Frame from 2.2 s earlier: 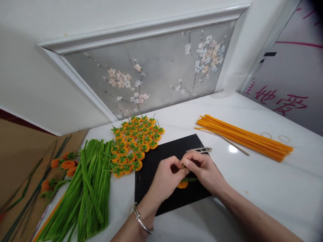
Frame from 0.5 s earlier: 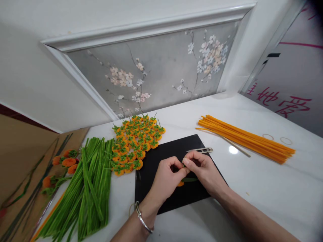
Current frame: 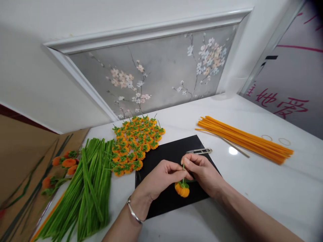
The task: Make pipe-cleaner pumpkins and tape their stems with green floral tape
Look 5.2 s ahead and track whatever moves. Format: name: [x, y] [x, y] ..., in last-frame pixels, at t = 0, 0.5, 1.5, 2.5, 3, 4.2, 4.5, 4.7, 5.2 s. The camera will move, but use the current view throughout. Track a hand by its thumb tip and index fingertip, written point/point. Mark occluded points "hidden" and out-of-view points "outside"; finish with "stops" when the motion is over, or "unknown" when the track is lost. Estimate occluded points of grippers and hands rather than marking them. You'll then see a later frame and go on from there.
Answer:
small orange pipe-cleaner pumpkin: [182, 189] [182, 183] [155, 161] [151, 159] stops
green floral tape roll: [210, 188] [210, 188] [210, 188] [210, 188] [210, 188] [212, 194] [202, 202] [191, 211] [159, 230]
left hand: [188, 172]/[192, 180] [186, 170]/[187, 175] [150, 161]/[152, 161] [147, 171]/[145, 157] [168, 200]/[172, 185] [175, 197]/[181, 191] [163, 219]/[171, 218] [152, 237]/[162, 235] outside
right hand: [183, 160]/[185, 169] [190, 152]/[185, 156] [183, 169]/[179, 161] [190, 166]/[183, 160] [222, 162]/[214, 148] [211, 180]/[199, 179] [196, 190]/[190, 188] [186, 198]/[181, 194] [158, 216]/[150, 215]

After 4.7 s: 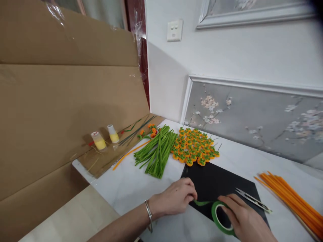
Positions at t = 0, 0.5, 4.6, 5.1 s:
green floral tape roll: [224, 217] [198, 199] [135, 124] [135, 124]
pipe-cleaner pumpkin branch with red tag: [148, 132] [148, 132] [232, 141] [225, 139]
left hand: [192, 197]/[198, 203] [183, 194]/[183, 188] [233, 176]/[231, 181] [226, 136]/[222, 130]
right hand: [225, 204]/[217, 199] [203, 189]/[195, 185] [227, 160]/[218, 165] [241, 164]/[240, 178]

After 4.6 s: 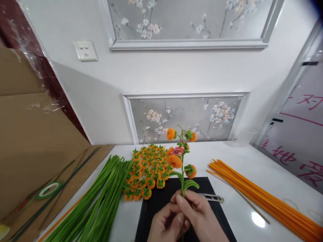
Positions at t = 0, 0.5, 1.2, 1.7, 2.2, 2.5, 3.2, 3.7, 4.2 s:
pipe-cleaner pumpkin branch with red tag: [182, 158] [174, 157] [173, 163] [171, 163] [169, 164] [169, 166] stops
left hand: [186, 212]/[189, 216] [167, 164]/[165, 155] [164, 165]/[165, 160] [157, 160]/[162, 160] [157, 160]/[160, 162] [162, 166]/[163, 160] [156, 163]/[153, 158] [152, 162]/[152, 164] [155, 167]/[153, 163]
right hand: [175, 194]/[172, 203] [191, 186]/[196, 202] [197, 193]/[192, 190] [197, 193]/[196, 193] [196, 196]/[194, 196] [198, 194]/[195, 198] [193, 195]/[191, 204] [191, 196]/[190, 210] [191, 198]/[190, 208]

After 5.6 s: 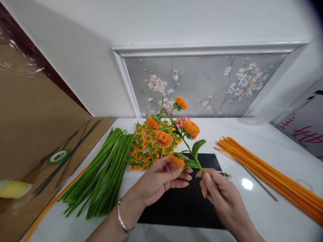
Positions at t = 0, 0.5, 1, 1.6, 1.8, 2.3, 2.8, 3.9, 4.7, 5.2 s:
pipe-cleaner pumpkin branch with red tag: [178, 134] [179, 137] [180, 133] [172, 137] [175, 136] [178, 133] [178, 132] [187, 130] [178, 130] [179, 137]
left hand: [185, 170]/[186, 160] [193, 183]/[193, 183] [190, 179]/[191, 176] [188, 171]/[187, 169] [190, 172]/[188, 168] [189, 174]/[189, 167] [189, 176]/[189, 166] [197, 178]/[199, 169] [201, 178]/[204, 194] [196, 172]/[204, 179]
right hand: [203, 175]/[196, 177] [204, 178]/[195, 180] [208, 178]/[200, 177] [204, 186]/[195, 187] [204, 186]/[196, 186] [203, 184]/[194, 185] [203, 184]/[195, 189] [202, 182]/[197, 188] [193, 185]/[189, 200] [191, 186]/[187, 203]

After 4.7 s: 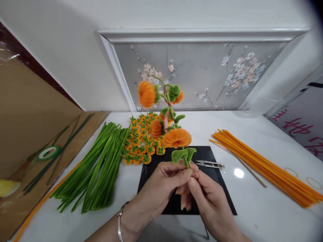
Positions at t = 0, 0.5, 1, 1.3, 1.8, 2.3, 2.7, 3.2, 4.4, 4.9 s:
pipe-cleaner pumpkin branch with red tag: [172, 123] [173, 130] [169, 128] [170, 129] [172, 127] [174, 128] [174, 127] [173, 129] [181, 127] [181, 127]
left hand: [194, 171]/[197, 185] [190, 165]/[198, 171] [169, 153]/[170, 161] [171, 157]/[170, 164] [174, 162]/[171, 160] [168, 156]/[171, 161] [170, 157]/[168, 151] [168, 157]/[165, 148] [171, 162]/[168, 151] [169, 162]/[167, 151]
right hand: [186, 178]/[182, 192] [185, 178]/[181, 195] [188, 180]/[183, 194] [189, 179]/[182, 193] [188, 180]/[184, 198] [189, 182]/[181, 192] [191, 180]/[182, 187] stops

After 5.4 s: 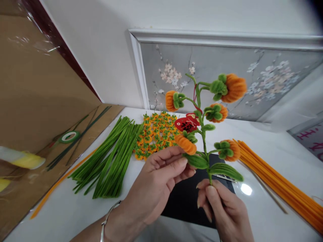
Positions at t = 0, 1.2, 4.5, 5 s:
pipe-cleaner pumpkin branch with red tag: [203, 128] [194, 130] [87, 128] [87, 128]
left hand: [190, 161]/[192, 155] [186, 155]/[189, 154] [118, 162]/[120, 168] [202, 165]/[200, 182]

